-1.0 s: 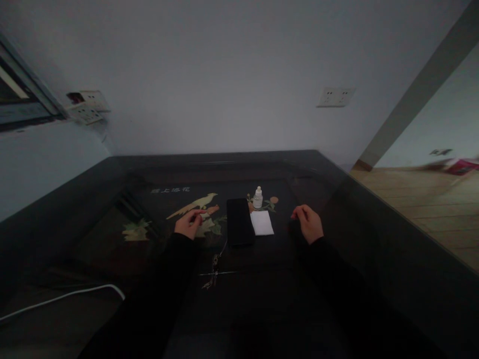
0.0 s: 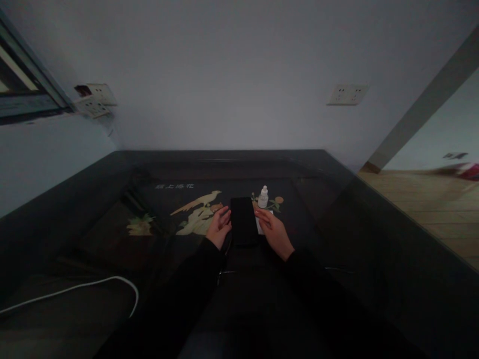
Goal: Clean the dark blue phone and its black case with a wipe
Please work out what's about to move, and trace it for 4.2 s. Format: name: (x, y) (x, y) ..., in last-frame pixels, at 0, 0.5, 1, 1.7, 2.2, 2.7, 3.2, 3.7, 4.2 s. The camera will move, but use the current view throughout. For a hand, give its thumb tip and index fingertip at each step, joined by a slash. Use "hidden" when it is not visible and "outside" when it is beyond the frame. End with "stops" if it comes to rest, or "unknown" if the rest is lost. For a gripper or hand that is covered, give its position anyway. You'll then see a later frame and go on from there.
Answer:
dark blue phone: (244, 220) (244, 220) (244, 221) (243, 220) (244, 220) (239, 216) (232, 227) (229, 230) (229, 239)
black phone case: (244, 222) (244, 222) (244, 223) (243, 222) (244, 222) (239, 218) (232, 229) (230, 232) (229, 240)
left hand: (233, 225)/(227, 208) (234, 225)/(229, 209) (234, 229)/(230, 210) (234, 231)/(233, 210) (237, 227)/(234, 217) (237, 225)/(226, 211) (221, 230)/(213, 219) (215, 227)/(208, 221) (211, 231)/(208, 225)
right hand: (261, 221)/(255, 211) (261, 222)/(255, 211) (261, 222)/(253, 211) (261, 223)/(253, 211) (262, 226)/(254, 222) (262, 231)/(251, 227) (276, 220)/(266, 213) (263, 244)/(257, 240) (260, 253)/(255, 244)

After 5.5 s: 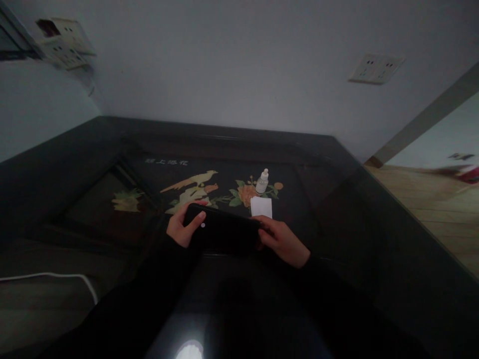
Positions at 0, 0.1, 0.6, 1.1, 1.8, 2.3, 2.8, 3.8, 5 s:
dark blue phone: (223, 228) (223, 228) (224, 230) (222, 228) (224, 236) (221, 213) (231, 239) (223, 223) (250, 243)
black phone case: (223, 229) (223, 229) (224, 231) (222, 229) (224, 237) (221, 215) (229, 239) (219, 224) (234, 243)
left hand: (205, 211)/(205, 205) (206, 211)/(206, 205) (207, 214)/(206, 207) (205, 213)/(204, 201) (203, 212)/(206, 203) (199, 208)/(201, 197) (212, 229)/(234, 217) (229, 246)/(221, 210) (237, 269)/(229, 222)
right hand: (258, 233)/(246, 223) (258, 233)/(246, 226) (261, 235)/(247, 224) (262, 236)/(245, 225) (263, 239)/(245, 223) (263, 217)/(256, 198) (260, 216)/(255, 199) (243, 242)/(249, 221) (251, 256)/(258, 227)

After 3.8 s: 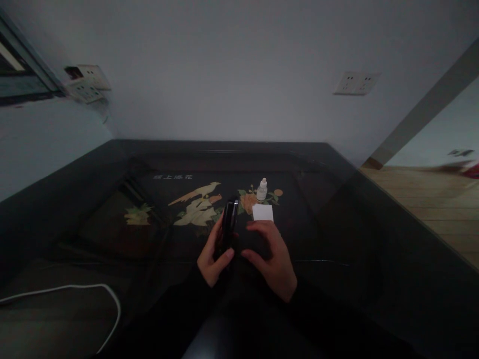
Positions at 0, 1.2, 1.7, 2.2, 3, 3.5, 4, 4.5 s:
dark blue phone: (228, 228) (253, 245) (251, 244) (241, 201) (233, 215) (233, 217) (232, 219) (244, 220)
black phone case: (225, 229) (239, 246) (220, 236) (205, 216) (207, 217) (216, 217) (213, 218) (210, 214)
left hand: (235, 248)/(226, 217) (243, 268)/(234, 227) (225, 258)/(211, 222) (194, 205)/(195, 199) (200, 214)/(192, 198) (206, 214)/(204, 200) (206, 217)/(208, 198) (257, 195)/(252, 177)
right hand: (247, 243)/(251, 224) (254, 253)/(259, 229) (256, 257)/(258, 219) (224, 189)/(234, 169) (230, 195)/(236, 189) unknown

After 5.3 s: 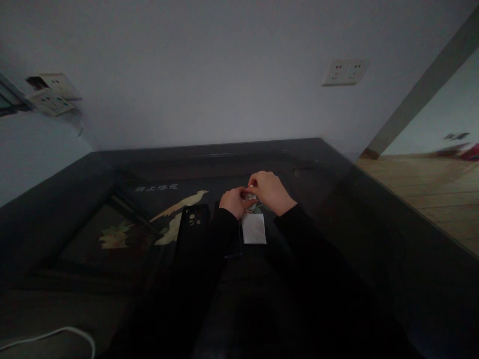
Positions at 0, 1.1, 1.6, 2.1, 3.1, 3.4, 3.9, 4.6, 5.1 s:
white wipe: (254, 228) (254, 228) (254, 228) (254, 228) (254, 228) (254, 228) (254, 228) (249, 230) (268, 242)
white dropper cap: (251, 189) (251, 188) (269, 186) (253, 204) (254, 183) (251, 190) stops
left hand: (256, 201)/(249, 197) (256, 201)/(249, 197) (256, 201)/(250, 197) (252, 203)/(251, 198) (255, 202)/(250, 197) (255, 201)/(250, 196) (256, 202)/(250, 198) (202, 229)/(204, 210) (183, 240)/(180, 226)
right hand: (248, 190)/(249, 188) (250, 190)/(251, 190) (265, 185)/(264, 186) (252, 204)/(251, 205) (253, 183)/(251, 180) (248, 190)/(251, 190) (256, 205)/(269, 207) (253, 224)/(255, 217) (274, 243)/(273, 222)

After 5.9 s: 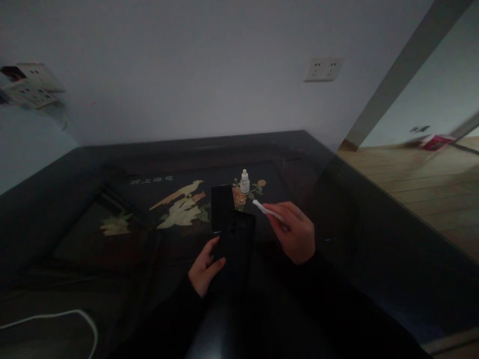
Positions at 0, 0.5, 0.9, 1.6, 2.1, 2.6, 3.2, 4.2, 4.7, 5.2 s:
black phone case: (234, 251) (236, 267) (237, 268) (240, 268) (241, 269) (244, 268) (243, 274) (241, 258) (240, 256) (236, 263)
white wipe: (268, 211) (248, 243) (252, 247) (273, 226) (259, 226) (256, 226) (258, 226) (224, 299) (229, 295) (245, 252)
left hand: (227, 255)/(224, 237) (233, 269)/(229, 241) (234, 269)/(231, 242) (235, 268)/(232, 243) (236, 272)/(233, 243) (236, 289)/(237, 240) (227, 265)/(240, 238) (222, 260)/(241, 255) (221, 256)/(239, 248) (218, 255)/(231, 244)
right hand: (268, 216)/(260, 209) (250, 243)/(240, 236) (252, 246)/(252, 248) (264, 224)/(270, 228) (258, 230)/(252, 226) (261, 229)/(249, 224) (262, 230)/(249, 224) (229, 282)/(217, 279) (230, 280)/(221, 277) (242, 257)/(232, 252)

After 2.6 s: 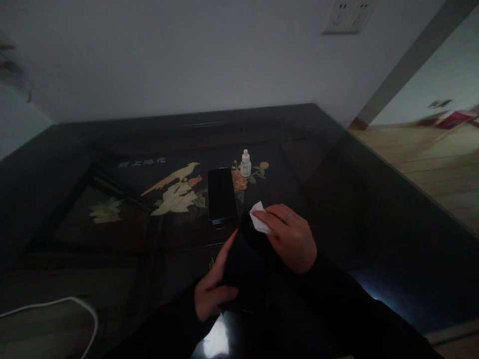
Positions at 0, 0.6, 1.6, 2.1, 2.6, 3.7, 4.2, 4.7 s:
black phone case: (246, 261) (244, 269) (239, 252) (239, 248) (234, 256) (234, 269) (223, 248) hidden
white wipe: (260, 218) (264, 219) (222, 309) (229, 302) (247, 250) (245, 247) (239, 262) (235, 274)
left hand: (237, 290)/(237, 232) (227, 265)/(241, 230) (221, 257)/(243, 250) (220, 252)/(240, 240) (216, 253)/(232, 234) (236, 300)/(226, 237) (226, 287)/(211, 234) unknown
right hand: (267, 222)/(252, 215) (268, 223)/(252, 216) (229, 288)/(215, 285) (231, 285)/(220, 281) (244, 256)/(233, 250) (228, 245)/(227, 241) (227, 267)/(222, 264) (226, 279)/(220, 276)

